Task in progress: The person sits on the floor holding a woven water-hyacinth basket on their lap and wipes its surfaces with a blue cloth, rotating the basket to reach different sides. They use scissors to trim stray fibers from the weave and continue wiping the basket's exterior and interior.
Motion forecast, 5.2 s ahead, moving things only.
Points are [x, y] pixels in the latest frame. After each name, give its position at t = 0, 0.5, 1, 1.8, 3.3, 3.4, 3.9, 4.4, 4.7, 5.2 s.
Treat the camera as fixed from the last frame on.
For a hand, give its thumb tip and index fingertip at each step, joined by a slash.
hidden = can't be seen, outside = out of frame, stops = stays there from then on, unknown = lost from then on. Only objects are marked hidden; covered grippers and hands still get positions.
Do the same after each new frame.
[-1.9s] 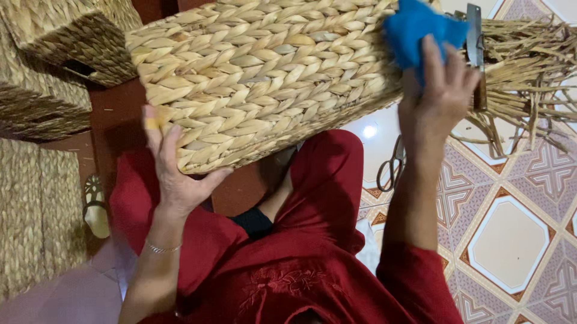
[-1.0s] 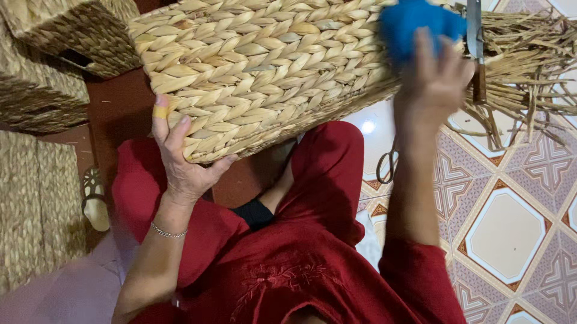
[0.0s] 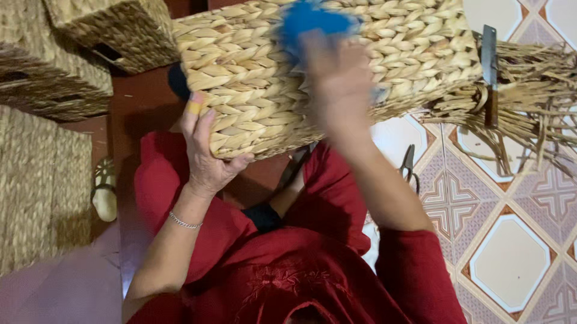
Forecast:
woven water-hyacinth basket: [325, 72] [309, 70] [332, 74] [331, 121] stops
blue cloth: [317, 34] [401, 5] [241, 107] [307, 150] [325, 165] [323, 164] [312, 164] [311, 174] [309, 182] [297, 205]
left hand: [253, 156]/[209, 111] [252, 157]/[211, 112] [251, 152]/[204, 112] [303, 189]/[287, 155] [308, 197]/[296, 161] [313, 203]/[300, 163] [310, 193]/[298, 156] [299, 182]/[307, 160] [298, 193]/[302, 179] [281, 206]/[286, 199]
right hand: [328, 72]/[309, 39] [413, 23]/outside [271, 133]/[253, 107] [335, 162]/[320, 140] [325, 180]/[330, 158] [321, 180]/[336, 154] [297, 206]/[327, 164] [323, 201]/[338, 152] [308, 211]/[318, 168] [330, 200]/[294, 185]

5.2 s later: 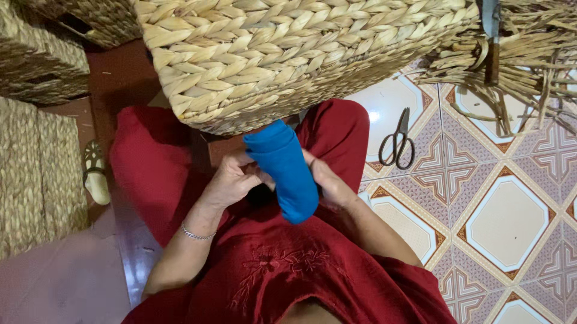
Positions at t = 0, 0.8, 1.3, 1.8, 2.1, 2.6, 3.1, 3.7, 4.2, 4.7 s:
woven water-hyacinth basket: [299, 52] [299, 52] [282, 28] [295, 20] [295, 5] [310, 9] [305, 12] [317, 5] [313, 17] [299, 12]
blue cloth: [285, 171] [443, 2] outside outside outside outside outside outside outside outside
left hand: [269, 173]/[274, 166] [195, 113]/[194, 104] [230, 112]/[193, 68] [235, 114]/[180, 73] [235, 112]/[188, 67] [224, 115]/[183, 73] [226, 109]/[187, 74] [216, 102]/[191, 72] [139, 6]/outside outside
right hand: [317, 162]/[281, 152] [430, 37]/[468, 3] [415, 5]/outside [312, 9]/outside outside [227, 12]/outside outside outside outside outside

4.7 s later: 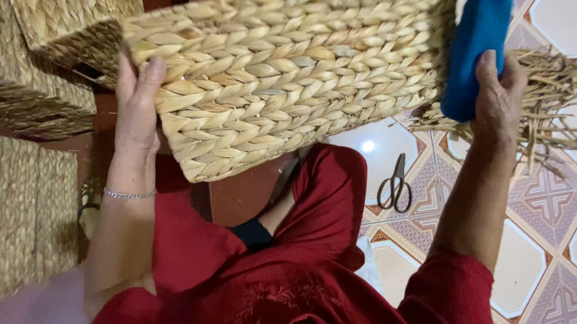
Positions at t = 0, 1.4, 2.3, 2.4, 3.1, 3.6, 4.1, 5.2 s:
woven water-hyacinth basket: [298, 76] [302, 115] [303, 97] [306, 97] [316, 94] [310, 104] [295, 85] [297, 110]
blue cloth: [476, 54] [389, 95] [344, 114] [415, 93] [242, 164] [474, 122] [457, 105] [415, 125]
left hand: [163, 64]/[135, 35] [218, 165]/[197, 141] [210, 161]/[204, 137] [211, 162]/[206, 138] [197, 165]/[206, 133] [175, 121]/[171, 101] [199, 116]/[187, 70] [225, 162]/[201, 136]
right hand: [488, 59]/[484, 56] [394, 123]/[420, 100] [356, 145]/[366, 118] [413, 120]/[439, 95] [279, 185]/[269, 152] [476, 129]/[478, 115] [463, 112]/[457, 98] [411, 143]/[426, 124]

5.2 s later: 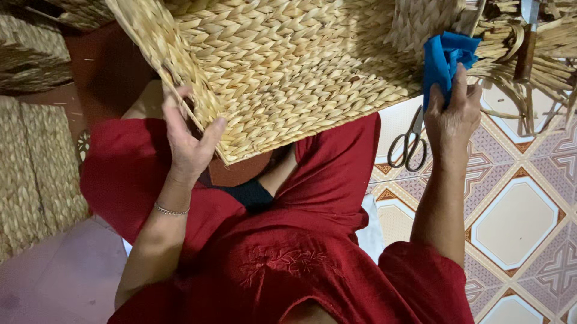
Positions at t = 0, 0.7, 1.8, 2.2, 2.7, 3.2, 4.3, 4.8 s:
woven water-hyacinth basket: [302, 50] [299, 5] [305, 53] [318, 51] [319, 53] [320, 43] [309, 23] [300, 30]
blue cloth: [446, 67] outside [445, 73] [344, 92] [365, 96] [233, 139] outside outside
left hand: [218, 117]/[186, 86] [179, 38]/outside [208, 103]/[161, 63] [207, 106]/[166, 68] [211, 113]/[178, 77] [207, 98]/[177, 70] [220, 110]/[186, 75] [213, 114]/[180, 83]
right hand: [438, 90]/[461, 65] [458, 16]/outside [447, 94]/[458, 78] [353, 123]/[364, 97] [378, 113]/[391, 93] [264, 158]/[263, 131] outside outside

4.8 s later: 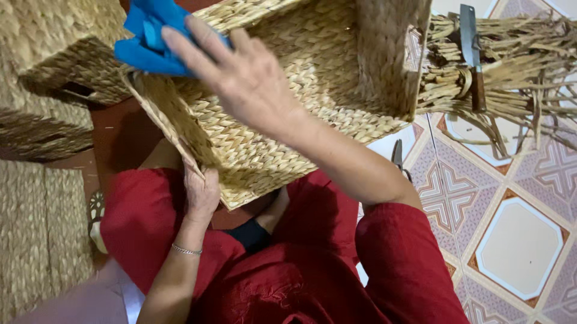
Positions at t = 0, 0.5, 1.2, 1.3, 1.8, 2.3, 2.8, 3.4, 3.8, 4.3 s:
woven water-hyacinth basket: [284, 90] [276, 96] [259, 103] [260, 109] [264, 116] [263, 117] [267, 122] [266, 123] [277, 121] [267, 123]
blue cloth: [162, 40] [424, 38] [438, 99] [463, 86] [422, 139] [372, 207] stops
black scissors: [399, 162] [399, 162] [399, 162] [399, 162] [399, 162] [399, 162] [396, 171] [404, 158] [394, 142] [400, 139]
left hand: [213, 164]/[185, 140] [212, 168]/[178, 141] [207, 169]/[171, 140] [207, 172]/[171, 143] [203, 173]/[168, 143] [187, 159]/[154, 130] [184, 158]/[152, 129] [183, 161]/[157, 130] [236, 165]/[222, 155] [363, 145]/[364, 143]
right hand: [236, 56]/[187, 29] [445, 45]/[449, 36] [451, 108]/[452, 91] [459, 92]/[461, 74] [427, 143]/[431, 132] [382, 205]/[384, 197] [391, 199]/[399, 191] [378, 185]/[393, 165] [357, 186]/[366, 166] [364, 204]/[372, 184]

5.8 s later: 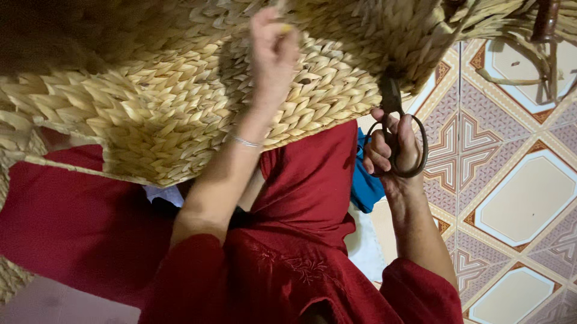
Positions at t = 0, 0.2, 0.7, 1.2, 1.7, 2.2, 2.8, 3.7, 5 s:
woven water-hyacinth basket: [216, 63] [218, 63] [220, 61] [218, 51] [253, 35] [270, 29] [261, 35] outside outside
black scissors: [395, 128] [394, 125] [395, 124] [393, 119] [394, 110] [391, 106] [393, 103] outside outside
left hand: [300, 36]/[298, 27] [302, 70]/[303, 66] [309, 74]/[311, 76] [296, 72]/[307, 79] [337, 49]/[334, 52] [154, 117]/[114, 109] [122, 92]/[96, 68] [79, 34]/outside [93, 4]/outside
right hand: [413, 116]/[373, 114] [413, 116]/[375, 115] [410, 114]/[376, 113] [408, 109]/[376, 110] [415, 97]/[383, 99] [407, 92]/[385, 95] [405, 87]/[391, 89] outside outside

